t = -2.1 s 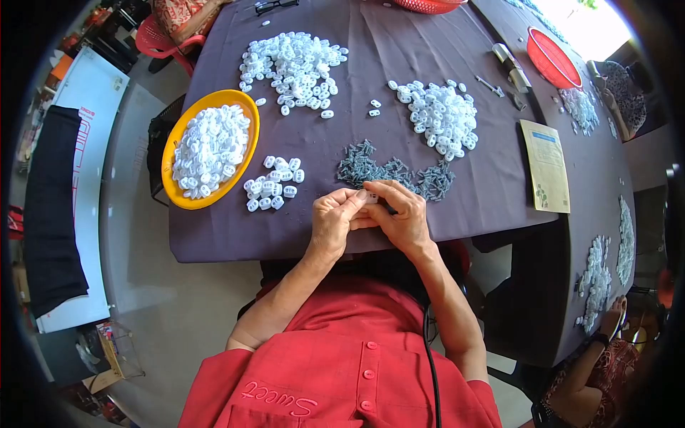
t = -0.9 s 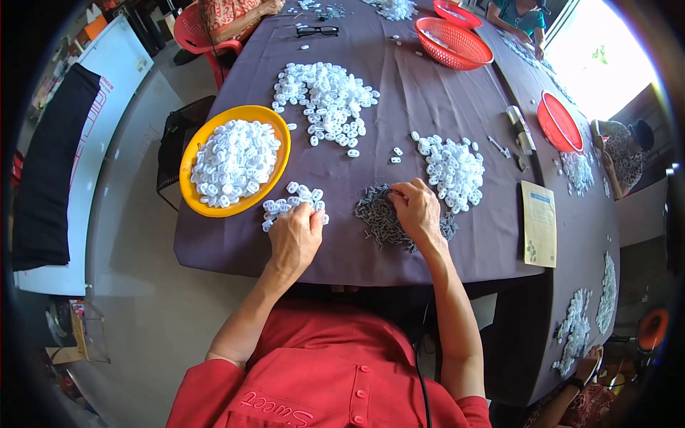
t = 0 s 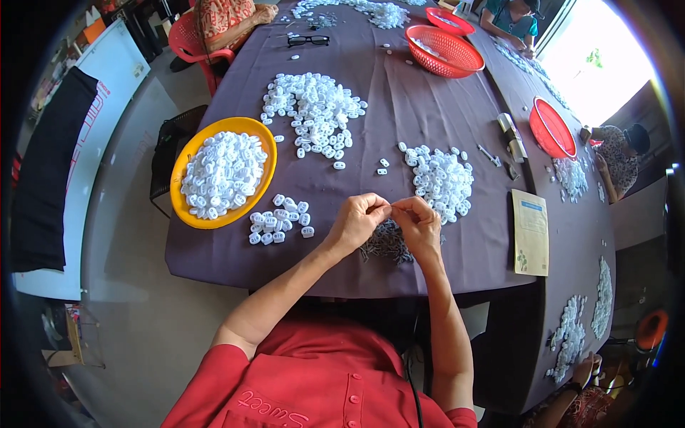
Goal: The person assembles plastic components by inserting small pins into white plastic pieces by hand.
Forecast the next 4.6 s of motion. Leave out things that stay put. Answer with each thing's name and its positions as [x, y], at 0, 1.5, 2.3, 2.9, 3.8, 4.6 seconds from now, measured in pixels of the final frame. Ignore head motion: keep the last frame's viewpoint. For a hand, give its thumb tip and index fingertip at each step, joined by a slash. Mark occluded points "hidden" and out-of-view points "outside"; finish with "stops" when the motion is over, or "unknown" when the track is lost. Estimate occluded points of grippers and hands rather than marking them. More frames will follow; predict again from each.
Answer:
white oval plastic base piece: [382, 171] [399, 208] [385, 240] [375, 242] [375, 244] hidden
left hand: [389, 207]/[389, 209] [394, 199]/[391, 205] [383, 245]/[385, 241] [371, 235]/[374, 238] [373, 240]/[374, 244] [373, 241]/[374, 244]
right hand: [393, 211]/[395, 209] [420, 224]/[422, 223] [397, 237]/[400, 234] [382, 243]/[382, 239] [383, 245]/[384, 245] [382, 245]/[382, 245]

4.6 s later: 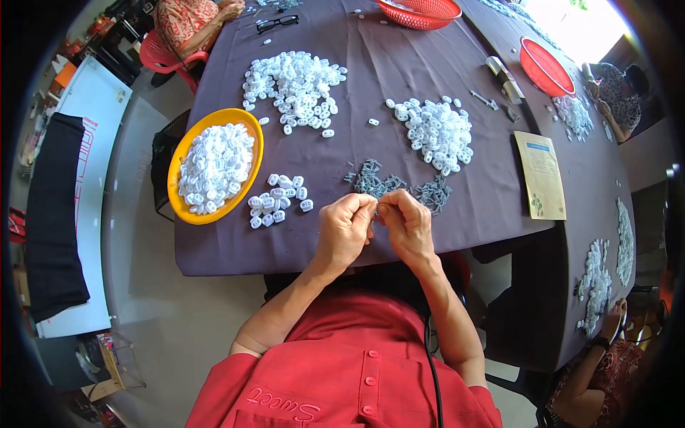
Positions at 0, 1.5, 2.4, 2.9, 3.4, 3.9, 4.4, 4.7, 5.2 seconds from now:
white oval plastic base piece: hidden [370, 211] [363, 197] [361, 199] [359, 200] [369, 207] stops
left hand: [374, 203]/[376, 206] [365, 205]/[368, 209] [351, 192]/[358, 194] [350, 194]/[357, 196] [350, 195]/[356, 199] [362, 203]/[366, 206] [365, 205]/[369, 209] stops
right hand: [385, 205]/[384, 206] [427, 158]/[429, 152] [381, 206]/[379, 197] [371, 217]/[368, 201] [369, 223]/[363, 211] [387, 201]/[384, 190] [382, 203]/[380, 192] [380, 204]/[377, 194] [380, 206]/[377, 198]

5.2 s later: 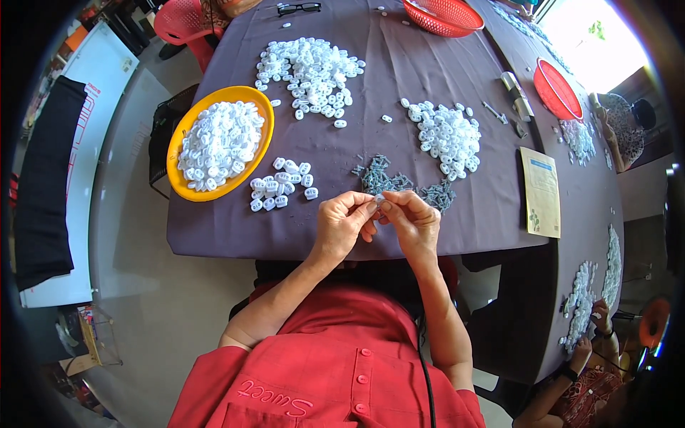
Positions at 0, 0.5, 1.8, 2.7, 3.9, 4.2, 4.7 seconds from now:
white oval plastic base piece: [378, 200] [378, 196] [380, 208] [375, 210] [329, 199] [322, 198] [317, 198]
white oval plastic cap piece: [380, 198] [380, 196] [382, 209] [377, 211] [330, 200] [322, 198] [317, 198]
left hand: [375, 200]/[379, 204] [371, 197]/[376, 200] [372, 200]/[380, 206] [366, 204]/[371, 210] [327, 198]/[319, 201] [320, 196]/[312, 195] [377, 190]/[376, 187]
right hand: [386, 202]/[384, 195] [379, 208]/[383, 191] [375, 212]/[378, 195] [373, 211]/[374, 199] [423, 175]/[422, 169] [413, 180]/[414, 178] [418, 177]/[419, 176]

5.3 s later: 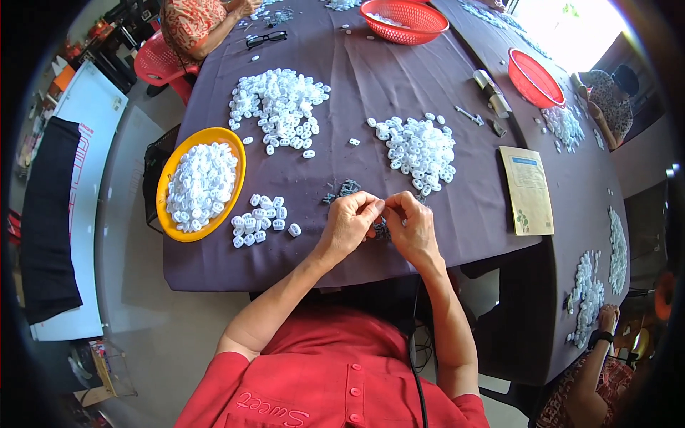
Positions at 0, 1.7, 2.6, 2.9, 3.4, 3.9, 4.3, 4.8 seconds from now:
white oval plastic base piece: [354, 141] [354, 141] [354, 141] [354, 141] [384, 181] [372, 203] [360, 225] [364, 234]
left hand: [381, 204]/[383, 207] [393, 203]/[390, 206] [389, 198]/[388, 205] [355, 139]/[352, 134] [382, 179]/[382, 185] [360, 216]/[369, 224] [357, 224]/[363, 227] [362, 234]/[364, 237]
right hand: [389, 207]/[390, 205] [400, 206]/[400, 200] [401, 202]/[400, 202] [422, 196]/[423, 199] [407, 201]/[408, 200] [374, 218]/[374, 216] [373, 217]/[369, 215] [375, 221]/[369, 222]

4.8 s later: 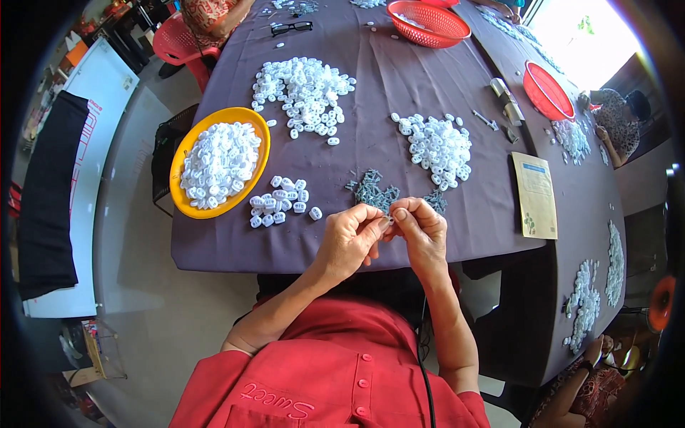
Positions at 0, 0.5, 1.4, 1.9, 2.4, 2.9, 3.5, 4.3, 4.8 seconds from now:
white oval plastic base piece: [390, 219] [390, 222] [387, 221] [369, 220] [355, 218] [358, 218] [377, 215] [391, 225] [388, 226]
white oval plastic cap piece: hidden hidden hidden hidden hidden hidden [397, 196] [396, 216] [391, 219]
left hand: [387, 219]/[387, 223] [386, 222]/[386, 227] [385, 218]/[386, 221] [379, 218]/[380, 223] [353, 217]/[353, 223] [356, 217]/[358, 221] [376, 214]/[377, 219] [385, 226]/[386, 229] [385, 228]/[385, 231]
right hand: [399, 208]/[393, 209] [397, 211]/[393, 216] [393, 213]/[391, 220] [387, 213]/[382, 210] [439, 194]/[439, 190] [429, 178]/[433, 176] [403, 196]/[397, 187] [404, 216]/[400, 208] [398, 219]/[395, 209]

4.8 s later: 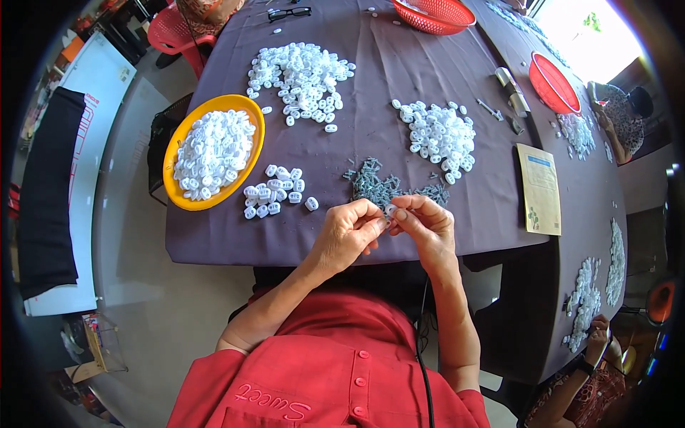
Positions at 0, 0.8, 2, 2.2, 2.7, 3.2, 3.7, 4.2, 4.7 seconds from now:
white oval plastic base piece: [387, 219] [386, 214] [386, 217] [383, 219] [386, 219] [384, 219] [379, 215] [350, 207] [330, 201]
white oval plastic cap piece: [391, 211] [387, 212] [388, 218] [385, 220] [387, 220] [385, 220] [380, 215] [350, 207] [330, 201]
left hand: [384, 221]/[384, 223] [385, 218]/[384, 220] [381, 206]/[386, 217] [378, 206]/[383, 216] [379, 210]/[384, 216] [377, 210]/[381, 219] [369, 207]/[377, 215] [343, 197]/[348, 206] [323, 193]/[330, 201]
right hand: [398, 211]/[395, 201] [394, 213]/[391, 206] [377, 225]/[384, 206] [377, 226]/[382, 205] [383, 224]/[384, 204] [383, 223]/[382, 210] [377, 221]/[378, 206] [406, 203]/[406, 194] [409, 187]/[406, 188]

